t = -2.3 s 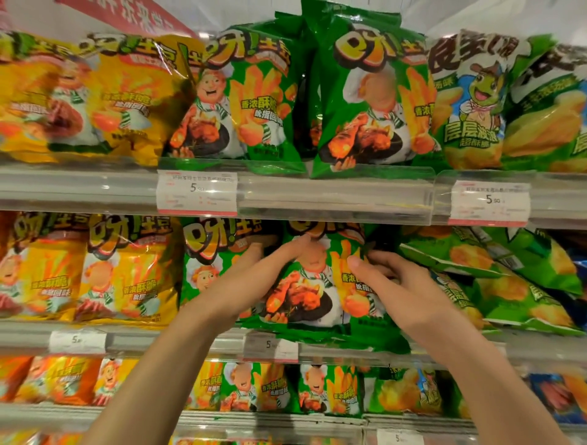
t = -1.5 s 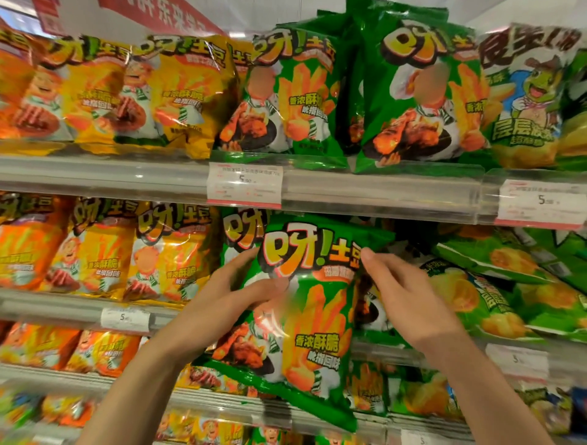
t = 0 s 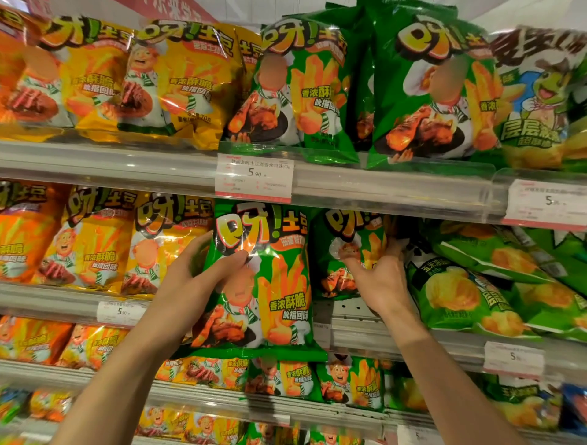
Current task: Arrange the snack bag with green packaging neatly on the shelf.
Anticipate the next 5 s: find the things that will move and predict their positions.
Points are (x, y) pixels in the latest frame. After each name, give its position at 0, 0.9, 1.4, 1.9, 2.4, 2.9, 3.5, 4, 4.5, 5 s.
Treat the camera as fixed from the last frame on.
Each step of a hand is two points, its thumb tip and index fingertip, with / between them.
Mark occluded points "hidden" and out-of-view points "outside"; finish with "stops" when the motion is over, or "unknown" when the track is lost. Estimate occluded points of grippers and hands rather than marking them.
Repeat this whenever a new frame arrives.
green potato stick bag with chef: (261, 280) (297, 282) (355, 257) (357, 260) (356, 263) stops
green potato stick bag with chef: (350, 252) (361, 250) hidden hidden hidden hidden hidden (401, 261) (401, 261) hidden
green corn chip bag with turtle: (482, 248) (482, 248) (482, 248) (482, 248) (482, 248) (482, 248) (482, 248) (482, 248) (482, 248) (494, 249)
left hand: (242, 255)/(228, 233) (285, 264)/(260, 227) (308, 253)/(288, 227) (287, 276)/(256, 232) (287, 276)/(259, 233) (265, 275)/(250, 244) (285, 332)/(290, 318) (435, 351)/(433, 337) (470, 299)/(461, 285) (500, 237)/(451, 215)
right hand: (336, 250)/(371, 254) (359, 233)/(373, 227) (365, 222)/(377, 216) (325, 275)/(404, 228) (324, 276)/(397, 236) (346, 280)/(390, 245) (398, 357)/(394, 345) (564, 381)/(555, 370) outside (573, 277)/outside

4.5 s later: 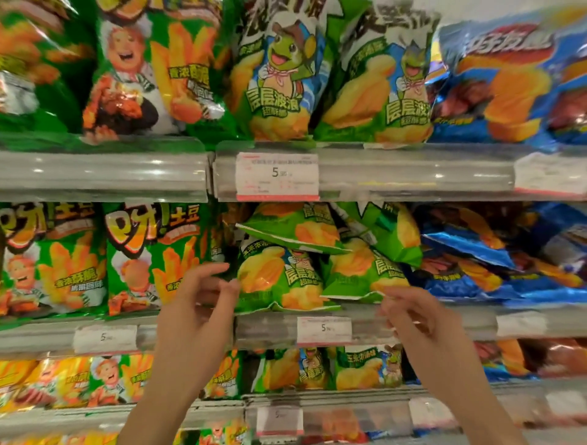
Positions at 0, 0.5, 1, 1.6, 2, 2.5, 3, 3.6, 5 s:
green corn chip bag with turtle: (293, 225) (297, 225) (291, 232) (286, 238) (283, 261) (278, 285) (192, 295) (140, 281) (231, 270)
green corn chip bag with turtle: (277, 275) (277, 275) (277, 275) (277, 275) (277, 275) (286, 273) (294, 270) (271, 253) hidden
green corn chip bag with turtle: (385, 229) (374, 226) (371, 227) (375, 225) (393, 228) stops
left hand: (234, 281)/(231, 267) (280, 213)/(257, 195) (266, 224)/(252, 208) (259, 235)/(247, 217) (241, 273)/(242, 250) (274, 246)/(257, 221) (169, 271)/(152, 243) (107, 257)/(100, 225) (213, 248)/(177, 214)
right hand: (386, 302)/(380, 295) (372, 244)/(398, 214) (355, 225)/(381, 209) (362, 228)/(390, 210) (317, 234)/(333, 227) (301, 278)/(322, 255) (286, 249)/(300, 236) (251, 242)/(292, 216) (248, 228)/(264, 226)

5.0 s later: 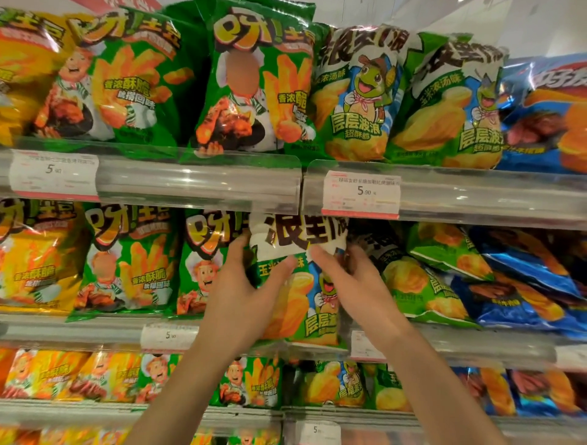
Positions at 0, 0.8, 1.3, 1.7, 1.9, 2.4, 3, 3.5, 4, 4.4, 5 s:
green corn chip bag with turtle: (298, 280) (321, 266) stops
green corn chip bag with turtle: (447, 250) (447, 250) (447, 250) (447, 250) (447, 250) (450, 249) (447, 268) (449, 282) (421, 315) (353, 310) (344, 303)
green corn chip bag with turtle: (417, 286) (417, 286) (417, 286) (417, 286) (417, 286) (417, 286) (417, 286) (420, 289) (421, 291) (423, 293) (395, 251)
left hand: (291, 258)/(251, 223) (310, 260)/(281, 224) (289, 289)/(278, 254) (340, 302)/(339, 282) (387, 289)/(385, 271) (449, 249)/(426, 226) (432, 266)/(420, 254) (443, 245)/(411, 232) (440, 276)/(414, 251) (362, 269)/(332, 239) (351, 259)/(319, 231)
right hand: (322, 241)/(327, 239) (336, 244)/(352, 234) (361, 297)/(367, 273) (465, 311)/(452, 298) (499, 291)/(488, 280) (498, 264)/(492, 248) (501, 239)/(482, 256) (483, 248)/(482, 245) (507, 287)/(481, 265) (408, 251)/(414, 256) (387, 241)/(411, 223)

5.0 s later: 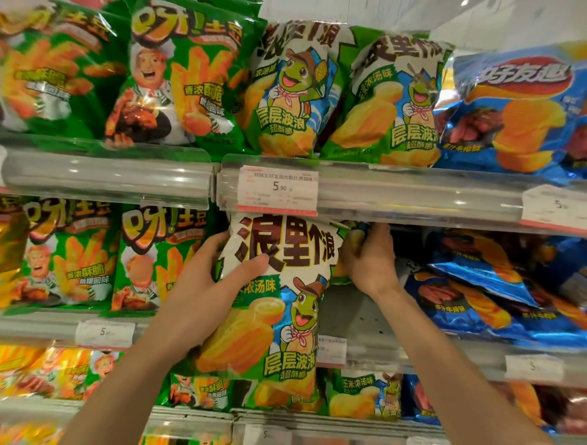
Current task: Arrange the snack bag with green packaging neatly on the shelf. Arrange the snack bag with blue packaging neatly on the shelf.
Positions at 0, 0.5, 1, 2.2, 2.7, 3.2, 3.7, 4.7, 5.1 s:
green corn chip bag with turtle: (271, 303) (271, 298) (304, 297) (345, 271) stops
green corn chip bag with turtle: (347, 252) (354, 246) (368, 262) hidden hidden hidden hidden hidden hidden
blue potato chip bag: (477, 264) (477, 264) (477, 264) (477, 264) (477, 264) (477, 264) (477, 264) (474, 261) (487, 270)
left hand: (264, 257)/(246, 229) (266, 256)/(246, 228) (293, 257)/(271, 230) (294, 272)/(276, 230) (292, 273)/(276, 230) (287, 313)/(286, 290) (357, 330)/(349, 315) (459, 258)/(429, 239) (471, 264)/(456, 252)
right hand: (338, 242)/(366, 223) (334, 249)/(367, 243) (370, 239)/(356, 246) (326, 280)/(388, 235) (326, 281)/(377, 236) (368, 331)/(373, 300) (467, 374)/(457, 363) (517, 264)/(519, 274) (522, 258)/(521, 266)

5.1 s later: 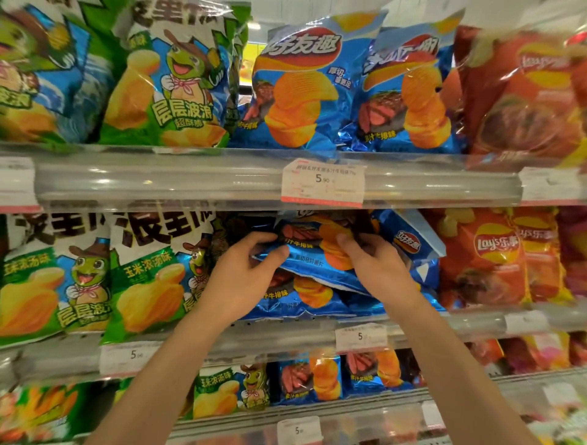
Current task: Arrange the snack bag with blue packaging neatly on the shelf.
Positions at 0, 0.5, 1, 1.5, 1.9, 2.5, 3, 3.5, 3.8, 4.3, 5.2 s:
blue potato chip bag: (316, 250) (315, 278) (246, 301) (171, 295) (172, 291) (175, 292) (266, 262) (275, 262) stops
blue potato chip bag: (295, 295) (295, 295) (295, 295) (283, 279) (274, 249) (278, 243) hidden hidden hidden hidden hidden
blue potato chip bag: (410, 243) (410, 243) (410, 243) (410, 243) (410, 243) (410, 243) (410, 243) (410, 243) (410, 243) (410, 243) (393, 237)
left hand: (285, 246)/(281, 234) (300, 246)/(277, 233) (233, 277)/(206, 233) (150, 274)/(106, 226) (150, 268)/(107, 223) (154, 270)/(108, 223) (251, 244)/(222, 209) (252, 269)/(232, 233) (247, 290)/(239, 260) (305, 331)/(307, 312) (370, 287)/(364, 265)
right hand: (343, 234)/(349, 242) (335, 251)/(340, 247) (330, 247)/(333, 253) (266, 266)/(306, 249) (262, 241)/(298, 209) (274, 244)/(289, 241) (301, 228)/(305, 224) (297, 267)/(312, 237) (315, 292)/(316, 272) (418, 339)/(408, 327) (399, 263)/(419, 220)

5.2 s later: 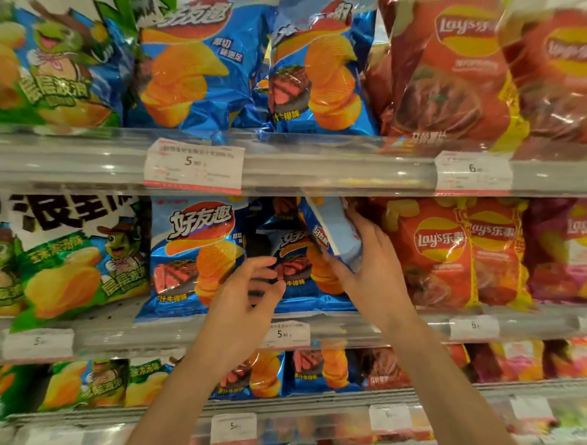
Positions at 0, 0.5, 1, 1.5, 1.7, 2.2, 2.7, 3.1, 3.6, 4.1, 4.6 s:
blue potato chip bag: (330, 229) (320, 252) (301, 263) (260, 286) (252, 292) (196, 277) (188, 275) (194, 276) (225, 286) (294, 273) (303, 258)
blue potato chip bag: (307, 273) (307, 273) hidden hidden hidden (304, 270) (292, 240) (294, 236) (307, 258) hidden hidden
left hand: (281, 282)/(279, 258) (282, 275)/(256, 229) (297, 311)/(277, 278) (235, 311)/(204, 250) (251, 328)/(198, 240) (205, 293)/(152, 226) (191, 290)/(140, 226) (199, 292)/(149, 227) (223, 294)/(181, 228) (276, 262)/(282, 245) (238, 246)/(245, 237)
right hand: (324, 257)/(350, 211) (342, 276)/(336, 227) (332, 271)/(342, 274) (273, 278)/(270, 256) (255, 270)/(259, 265) (296, 254)/(338, 253) (303, 230)/(325, 206) (298, 242)/(313, 237) (299, 248)/(293, 246) (321, 246)/(290, 253) (317, 202)/(323, 230)

